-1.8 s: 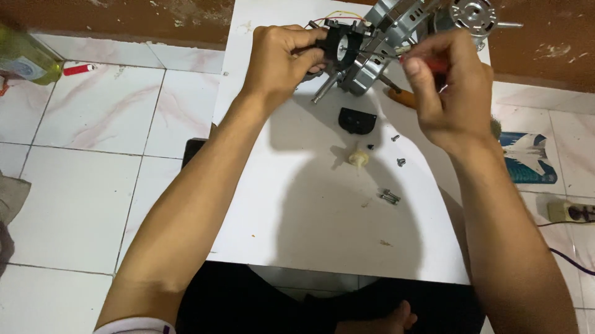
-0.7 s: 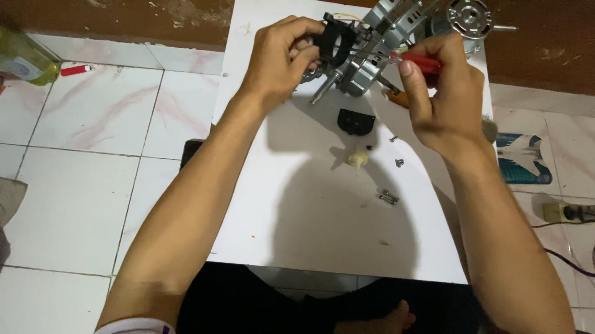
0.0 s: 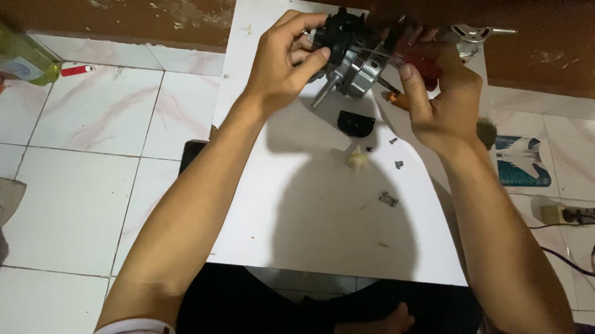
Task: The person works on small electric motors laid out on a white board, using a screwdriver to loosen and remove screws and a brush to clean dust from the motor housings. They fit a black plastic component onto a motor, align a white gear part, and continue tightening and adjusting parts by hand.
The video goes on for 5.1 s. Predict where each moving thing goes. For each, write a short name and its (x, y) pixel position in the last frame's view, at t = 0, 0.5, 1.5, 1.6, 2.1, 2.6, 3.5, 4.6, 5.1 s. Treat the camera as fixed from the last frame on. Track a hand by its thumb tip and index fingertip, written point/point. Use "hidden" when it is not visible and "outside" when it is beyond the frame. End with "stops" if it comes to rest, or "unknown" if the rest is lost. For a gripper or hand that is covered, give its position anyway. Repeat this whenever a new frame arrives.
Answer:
black plastic gearbox housing: (340, 33) (340, 31) (349, 65) (352, 67) (331, 88) (324, 82) (320, 79) (317, 68) (320, 73)
red-handled screwdriver: (405, 61) (404, 62) (414, 101) (415, 102) (400, 110) (394, 102) (375, 108) (376, 106) (366, 106)
left hand: (324, 55)/(331, 25) (322, 49)/(326, 18) (330, 78)/(339, 53) (334, 80)/(339, 59) (315, 71)/(310, 85) (307, 61)/(310, 80) (298, 55)/(315, 80) (294, 56)/(317, 62) (293, 54)/(315, 68)
right hand: (404, 66)/(413, 57) (396, 68)/(401, 54) (416, 92)/(417, 92) (424, 94)/(425, 99) (400, 99)/(407, 116) (392, 96)/(399, 94) (371, 110)/(370, 97) (373, 110)/(373, 94) (368, 117)/(363, 100)

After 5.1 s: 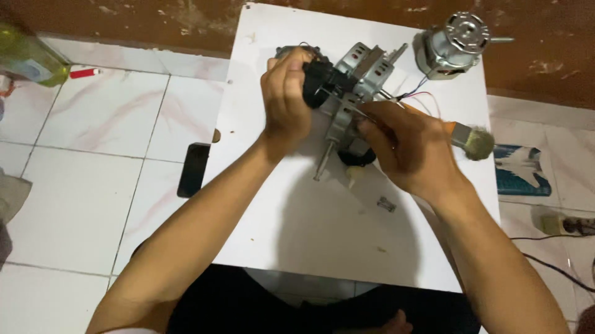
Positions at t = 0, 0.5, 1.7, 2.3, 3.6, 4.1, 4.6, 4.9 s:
black plastic gearbox housing: (322, 83) (330, 88) (338, 99) (343, 97) (345, 97) (347, 91) (348, 99) (349, 98)
red-handled screwdriver: (366, 116) (368, 118) (364, 122) (361, 119) (362, 119) (375, 122) (379, 122) (367, 115)
left hand: (295, 65)/(316, 78) (305, 78)/(324, 86) (313, 86)/(327, 96) (315, 88)/(330, 94) (317, 83)/(333, 96) (319, 82)/(341, 87) (321, 89)/(338, 96) (321, 87)/(338, 95)
right hand: (368, 127)/(364, 110) (375, 121)/(359, 114) (366, 124)/(363, 142) (367, 126)/(371, 139) (367, 128)/(366, 129) (379, 127)/(377, 120) (368, 127)/(370, 132) (369, 123)/(373, 132)

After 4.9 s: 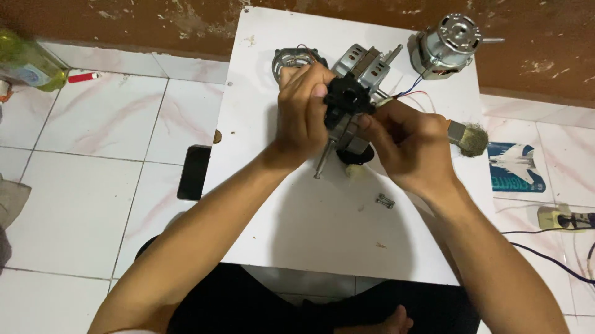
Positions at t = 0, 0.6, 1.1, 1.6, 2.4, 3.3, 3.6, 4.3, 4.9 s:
black plastic gearbox housing: (347, 98) (326, 83) (359, 93) (369, 85) (379, 82) (359, 105) (361, 105) (386, 86) (344, 57)
red-handled screwdriver: (364, 115) (397, 105) (410, 124) (422, 99) (430, 110) (419, 135) (423, 139) (437, 110) (412, 110)
left hand: (319, 88)/(336, 96) (307, 61)/(328, 68) (333, 80)/(358, 78) (344, 79)/(352, 68) (348, 93)/(347, 75) (339, 75)/(325, 108) (343, 70)/(333, 110) (355, 95)/(359, 82) (322, 59)/(325, 42)
right hand: (366, 123)/(370, 132) (382, 97)/(387, 105) (386, 106)/(386, 94) (402, 86)/(406, 73) (412, 85)/(415, 86) (389, 108)/(390, 100) (394, 106)/(391, 99) (420, 85)/(409, 90) (401, 95)/(408, 89)

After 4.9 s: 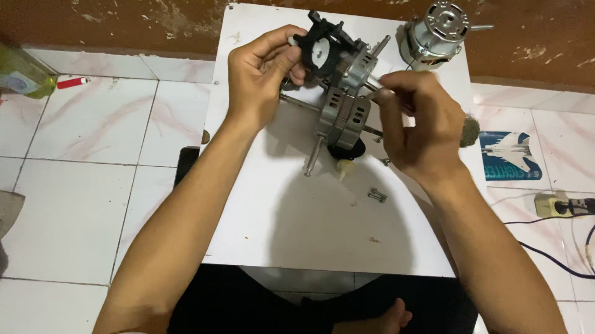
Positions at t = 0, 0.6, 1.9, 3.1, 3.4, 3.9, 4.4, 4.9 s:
black plastic gearbox housing: (324, 49) (328, 58) (328, 61) (333, 71) (333, 73) (321, 64) (353, 78) (351, 87)
red-handled screwdriver: (395, 100) (374, 98) (371, 98) (368, 103) (364, 102) (373, 91) (404, 107) (394, 121)
left hand: (302, 52)/(304, 34) (305, 57)/(310, 39) (307, 58)/(310, 44) (304, 61)/(314, 58) (304, 61)/(314, 60) (297, 53)/(303, 54) (329, 80)/(338, 62) (321, 78)/(329, 66)
right hand: (383, 86)/(389, 79) (370, 97)/(365, 89) (365, 98)/(362, 93) (365, 104)/(359, 103) (369, 110)/(364, 117) (381, 87)/(377, 90) (346, 102)/(379, 65) (342, 113)/(369, 72)

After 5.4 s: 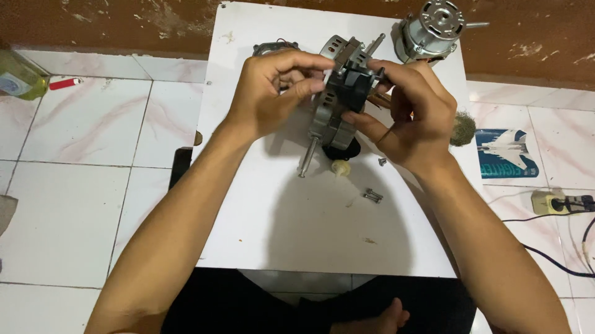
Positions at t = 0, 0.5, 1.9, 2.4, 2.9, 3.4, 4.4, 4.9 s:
black plastic gearbox housing: (352, 85) (352, 84) (323, 47) (319, 57) (330, 71) (341, 75) stops
red-handled screwdriver: (398, 122) (391, 125) (366, 182) (362, 183) (433, 147) (428, 145) (444, 131) (443, 131)
white and yellowish plastic gear with shaft: (340, 168) (340, 168) (340, 168) (336, 174) (369, 94) (364, 92) (369, 85) (371, 86)
left hand: (324, 89)/(328, 68) (323, 95)/(320, 49) (301, 59)/(308, 26) (294, 62)/(312, 17) (302, 71)/(336, 35) (319, 79)/(342, 41) (319, 87)/(333, 39) (320, 87)/(331, 40)
right hand: (341, 115)/(373, 63) (343, 109)/(375, 57) (356, 188)/(338, 172) (349, 190)/(335, 176) (395, 102)/(408, 99) (382, 100)/(396, 98) (397, 92)/(407, 89) (400, 94)/(408, 92)

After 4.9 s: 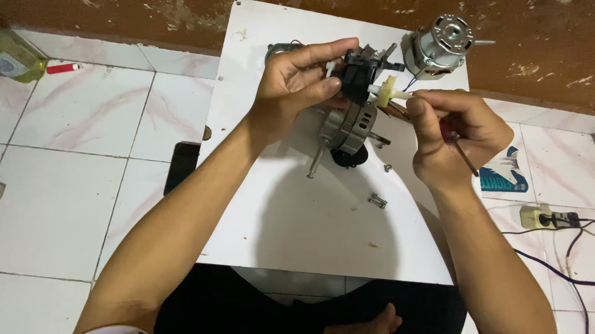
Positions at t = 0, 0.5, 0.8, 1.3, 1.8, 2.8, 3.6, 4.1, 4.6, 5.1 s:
black plastic gearbox housing: (361, 75) (361, 79) (362, 76) (353, 62) (343, 43) (333, 37) (350, 69) (356, 79) (355, 77) (359, 83)
red-handled screwdriver: (455, 141) (446, 153) (439, 156) (470, 129) (359, 172) (353, 189) (426, 142) (427, 135) (419, 125) (419, 126)
white and yellowish plastic gear with shaft: (386, 92) (381, 97) (377, 99) (390, 95) (332, 192) (332, 192) (373, 90) (370, 91) (374, 86) (378, 94)
left hand: (337, 89)/(352, 43) (336, 92)/(352, 49) (337, 91)/(355, 46) (330, 70)/(347, 29) (324, 60)/(327, 19) (313, 53)/(317, 12) (327, 75)/(346, 39) (337, 86)/(350, 46) (344, 95)/(348, 50) (355, 99)/(359, 69)
right hand: (415, 102)/(423, 100) (408, 108)/(418, 106) (401, 109)/(408, 110) (425, 88)/(427, 96) (345, 187)/(332, 166) (355, 197)/(347, 190) (390, 101)/(406, 96) (388, 98)/(400, 91) (394, 90)/(406, 83) (388, 98)/(396, 96)

